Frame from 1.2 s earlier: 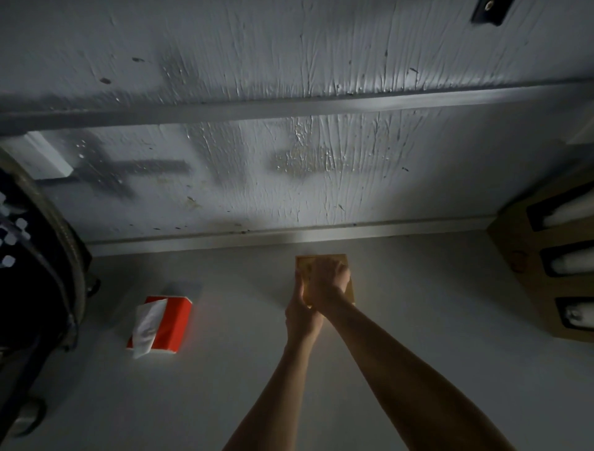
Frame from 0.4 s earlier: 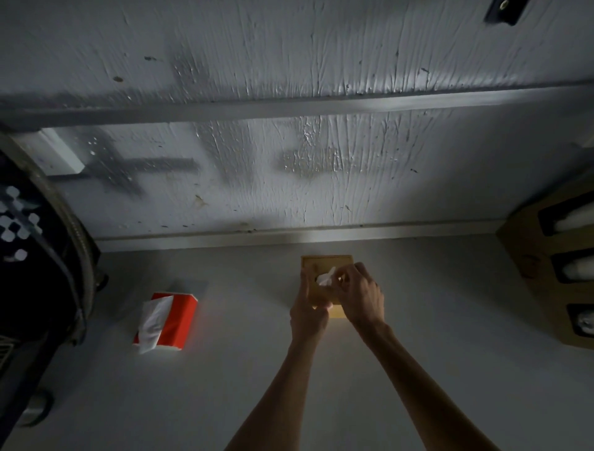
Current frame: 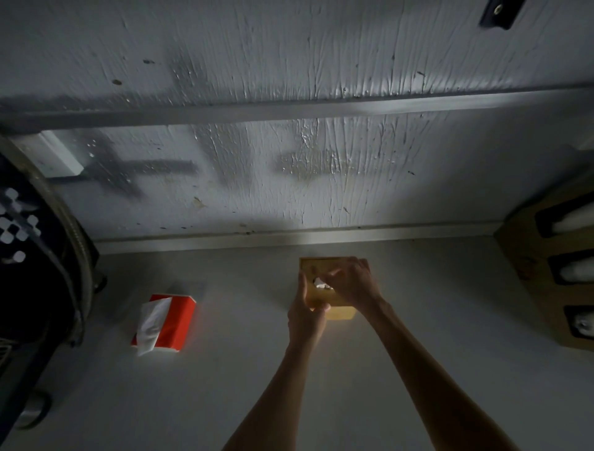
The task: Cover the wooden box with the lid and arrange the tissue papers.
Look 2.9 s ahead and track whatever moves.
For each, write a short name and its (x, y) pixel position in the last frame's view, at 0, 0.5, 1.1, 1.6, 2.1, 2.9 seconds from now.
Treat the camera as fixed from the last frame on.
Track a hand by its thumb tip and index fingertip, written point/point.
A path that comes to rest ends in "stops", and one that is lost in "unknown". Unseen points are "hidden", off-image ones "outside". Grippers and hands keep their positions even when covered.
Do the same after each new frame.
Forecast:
white tissue sheet: (322, 283) (322, 280) (325, 277) (325, 273) (327, 273) (334, 271)
right hand: (321, 279)/(329, 282) (319, 281)/(324, 279) (326, 262)/(333, 261) (316, 254)/(316, 253) (326, 258)/(327, 258) (343, 307)/(342, 291)

